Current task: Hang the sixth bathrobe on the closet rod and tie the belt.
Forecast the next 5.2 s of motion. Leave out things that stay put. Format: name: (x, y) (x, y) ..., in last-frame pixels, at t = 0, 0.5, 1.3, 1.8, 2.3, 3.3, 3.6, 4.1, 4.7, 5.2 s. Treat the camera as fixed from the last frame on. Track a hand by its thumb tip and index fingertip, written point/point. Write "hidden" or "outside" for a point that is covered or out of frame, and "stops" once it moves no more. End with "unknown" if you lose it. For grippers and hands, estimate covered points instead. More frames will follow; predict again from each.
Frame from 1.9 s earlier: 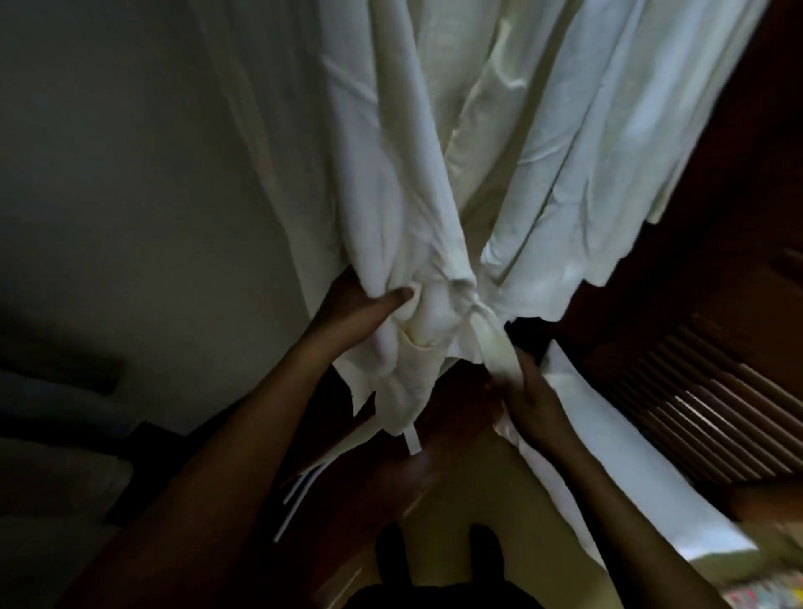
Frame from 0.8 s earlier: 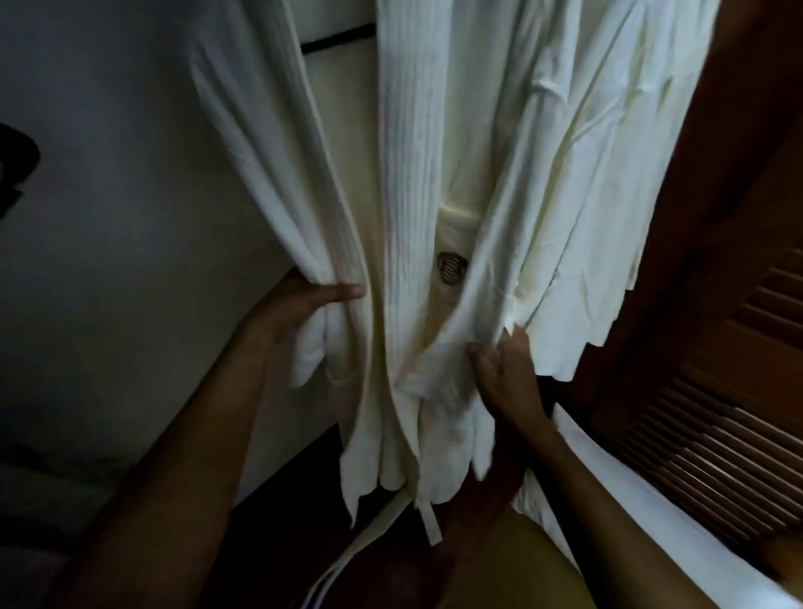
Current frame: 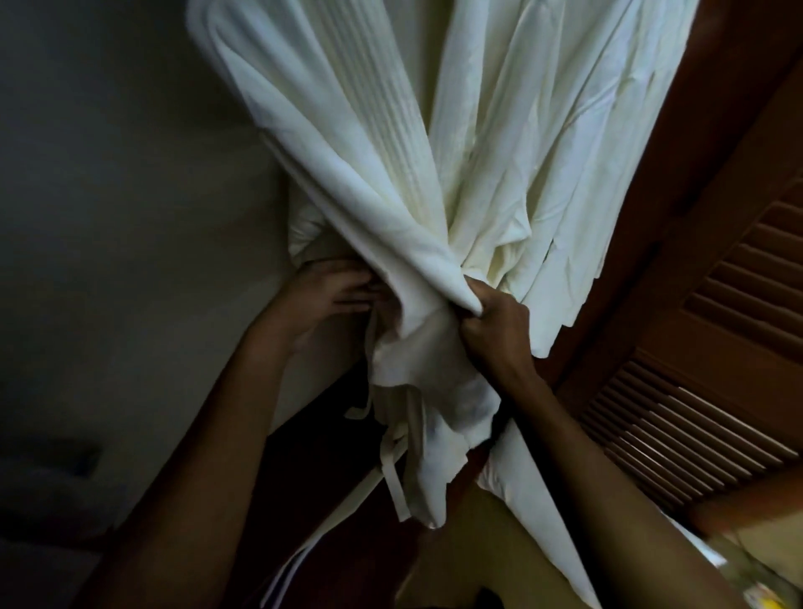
white bathrobe with pocket emblem: (414, 226) (427, 228) (378, 263) (368, 289) (411, 307) (388, 296) (394, 301) (393, 299) (407, 299) (402, 296)
white bathrobe belt: (391, 477) (397, 458) (292, 481) (353, 557) (442, 515) (436, 497) (451, 501) (433, 477) (461, 487) (453, 443)
left hand: (369, 276)/(379, 274) (420, 382)/(411, 366) (306, 528)/(304, 538) (393, 593)/(390, 591) (465, 510)/(465, 511) (454, 507)/(427, 506) (468, 501)/(445, 495) (441, 473)/(437, 477) (456, 450)/(453, 457) (461, 481)/(451, 460)
right hand: (466, 311)/(450, 280) (499, 302)/(484, 286) (481, 334)/(475, 340) (530, 521)/(529, 513) (520, 522)/(489, 477) (552, 408)/(561, 399) (496, 531)/(482, 518) (487, 535)/(469, 519) (504, 517)/(519, 535) (505, 451)/(496, 464)

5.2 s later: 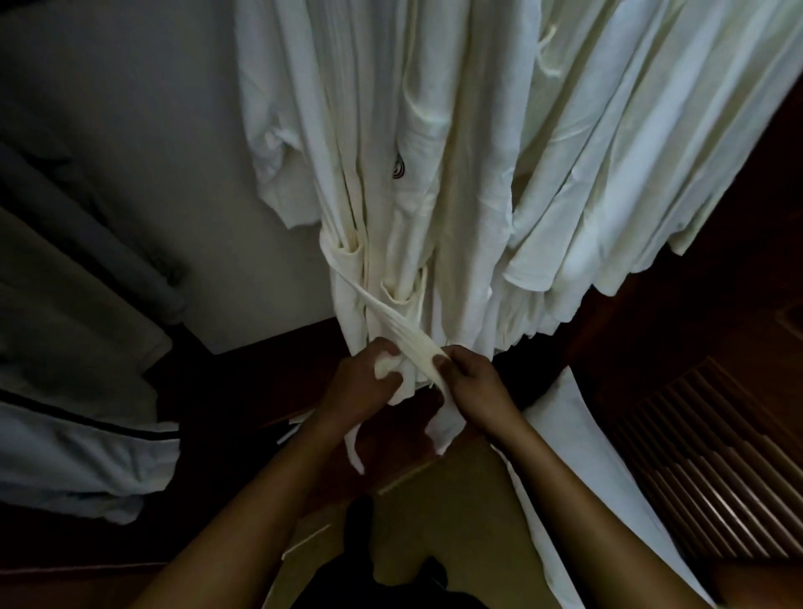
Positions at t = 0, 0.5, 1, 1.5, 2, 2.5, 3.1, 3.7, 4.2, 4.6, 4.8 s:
white bathrobe with pocket emblem: (389, 182) (401, 185) (408, 187) (394, 179) (388, 180) (384, 185) (402, 179) (400, 192) (393, 186) (402, 186) (400, 181)
white bathrobe belt: (404, 337) (398, 328) (413, 318) (380, 311) (387, 311) (395, 303) (394, 326) (386, 350) (395, 354) (392, 343) (394, 338)
left hand: (398, 370)/(399, 351) (359, 362)/(376, 356) (396, 312)/(391, 320) (361, 316)/(374, 319) (361, 285)/(398, 306) (384, 322)/(395, 331) (390, 313)/(388, 321) (388, 351)/(388, 352) (401, 324)/(399, 334) (390, 322)/(389, 316) (396, 321)/(395, 313)
right hand: (439, 354)/(430, 364) (443, 352)/(437, 369) (485, 372)/(474, 383) (438, 367)/(427, 384) (432, 337)/(417, 351) (442, 377)/(446, 383) (430, 389)/(427, 393) (404, 330)/(384, 329) (401, 338)/(410, 337) (420, 326)/(417, 351) (429, 290)/(429, 324)

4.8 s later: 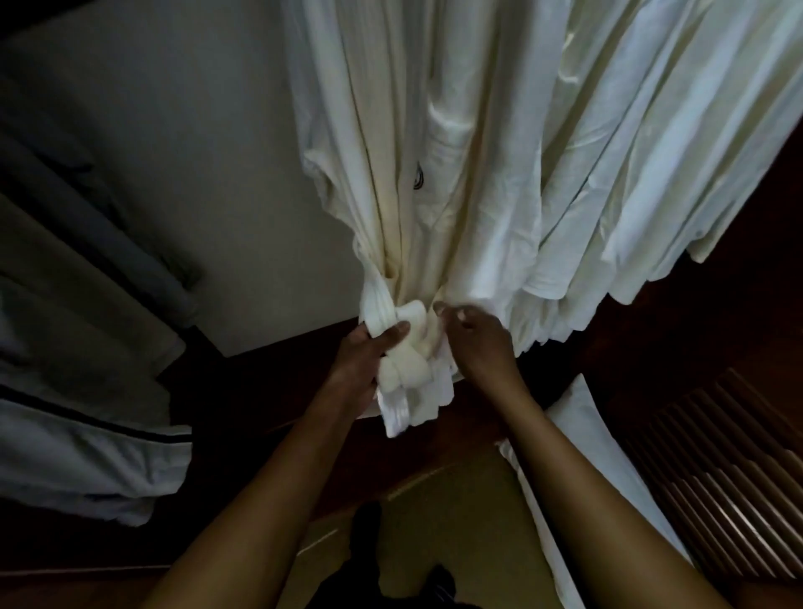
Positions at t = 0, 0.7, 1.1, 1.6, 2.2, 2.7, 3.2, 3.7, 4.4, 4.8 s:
white bathrobe with pocket emblem: (414, 188) (406, 191) (402, 188) (406, 190) (403, 181) (402, 157) (397, 170) (390, 165) (352, 82) (349, 61)
white bathrobe belt: (406, 345) (415, 338) (404, 338) (380, 324) (363, 291) (361, 225) (379, 248) (360, 249) (311, 165) (311, 165)
left hand: (408, 329)/(407, 320) (411, 358)/(393, 354) (402, 348)/(390, 343) (376, 330)/(363, 330) (342, 321)/(347, 327) (341, 264)/(341, 261) (356, 305)/(358, 306) (320, 243)/(327, 236) outside outside
right hand: (443, 298)/(442, 332) (539, 266)/(543, 264) (472, 406)/(485, 388) (472, 321)/(472, 309) (374, 287)/(386, 290) (430, 157)/(430, 182) (394, 239)/(400, 236) (384, 264)/(392, 253) outside outside

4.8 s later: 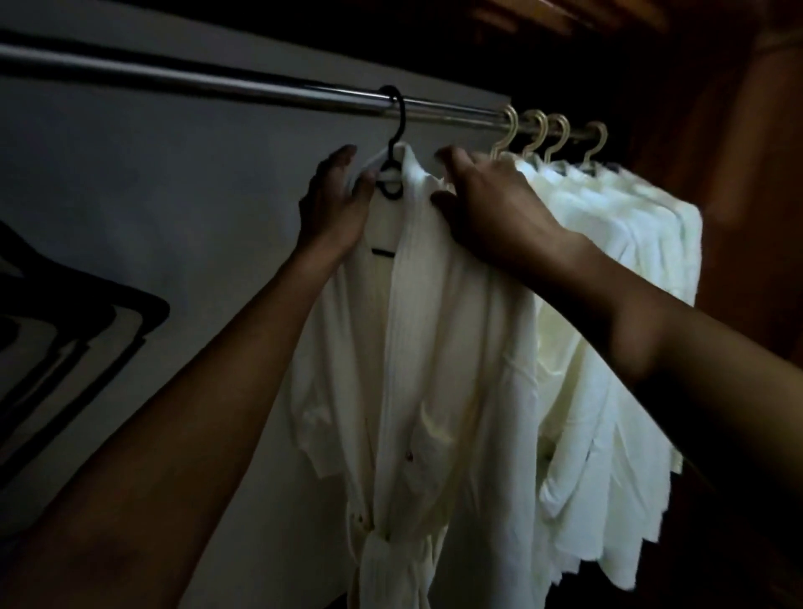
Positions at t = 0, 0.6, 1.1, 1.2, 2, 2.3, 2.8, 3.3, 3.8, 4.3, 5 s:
white bathrobe with pocket emblem: (408, 408) (418, 398) (420, 388) (421, 388) (447, 377) (449, 391) (445, 399) (461, 405) (460, 400) stops
left hand: (372, 171)/(358, 156) (349, 162)/(354, 191) (322, 214)/(320, 234) (324, 219)/(318, 238) (460, 243)/(433, 272) (470, 241)/(444, 271) (471, 236)/(431, 271) (476, 236)/(445, 276) (397, 202)/(377, 183) (375, 163)/(379, 189) (362, 215)/(348, 213)
right hand: (438, 194)/(443, 160) (436, 179)/(444, 179) (464, 180)/(473, 186) (461, 183)/(471, 190) (543, 203)/(556, 211) (547, 238)/(535, 245) (552, 292)/(579, 275) (579, 265)/(586, 285) (529, 218)/(519, 194) (533, 207)/(521, 189) (542, 211)/(538, 198)

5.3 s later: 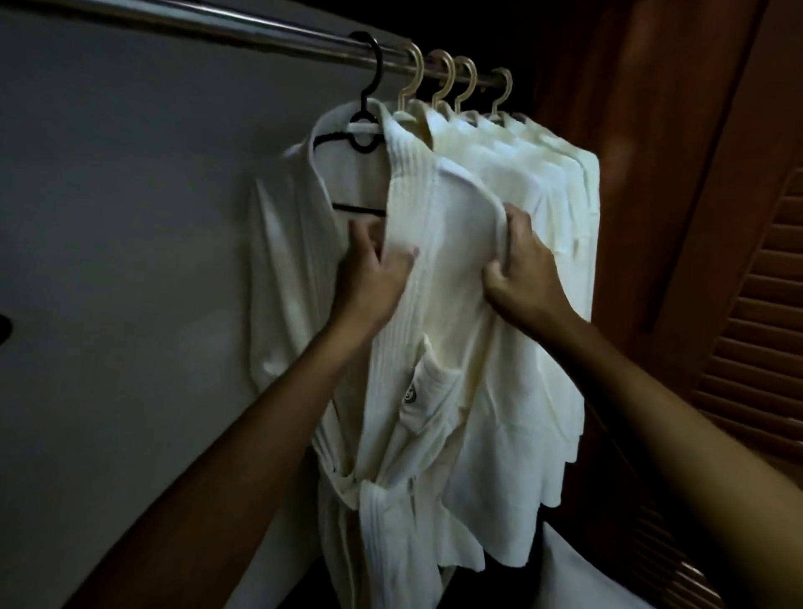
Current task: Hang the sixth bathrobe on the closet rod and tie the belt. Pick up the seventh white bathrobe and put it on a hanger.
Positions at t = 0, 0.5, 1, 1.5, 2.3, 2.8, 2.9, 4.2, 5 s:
white bathrobe with pocket emblem: (395, 377) (418, 392) (442, 411) (441, 407) (551, 514) hidden hidden hidden hidden
left hand: (408, 246)/(386, 227) (389, 281)/(383, 293) (393, 317)/(386, 323) (450, 463)/(454, 456) outside unknown
right hand: (493, 265)/(497, 213) (527, 305)/(546, 307) (570, 339)/(577, 342) (644, 567)/(627, 545) outside unknown

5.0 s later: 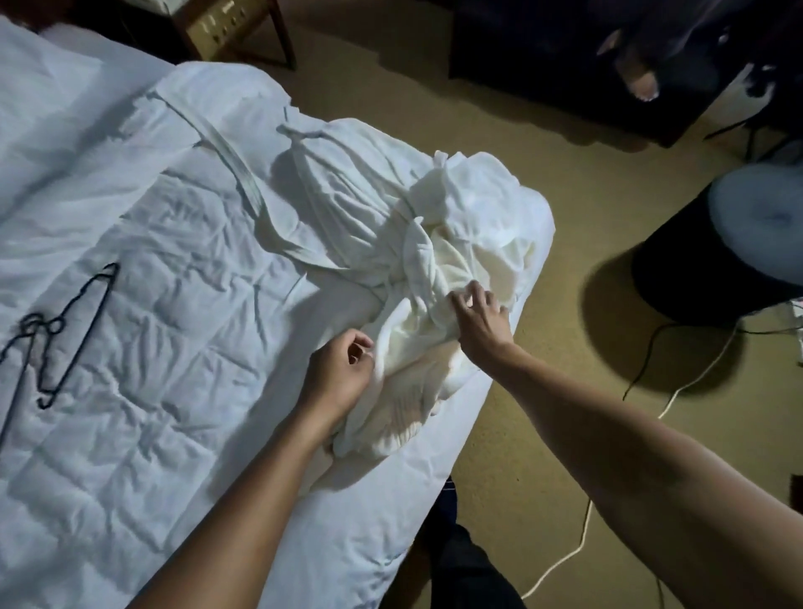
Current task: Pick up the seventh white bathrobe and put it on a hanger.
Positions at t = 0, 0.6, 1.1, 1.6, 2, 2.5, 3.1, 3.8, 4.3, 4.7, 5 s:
cream white bathrobe: (427, 333) (234, 358) outside outside outside outside (41, 599) outside outside outside outside
black plastic hanger: (10, 377) (10, 377) (10, 377) (10, 377) (10, 377) (10, 377) (10, 377) (26, 411) (56, 406) outside outside
left hand: (368, 354)/(372, 351) (167, 334)/(169, 328) unknown
right hand: (473, 335)/(459, 302) (185, 288)/(139, 240) outside outside outside outside (7, 471)/(31, 450) (41, 460)/(33, 469) (19, 457)/outside outside outside

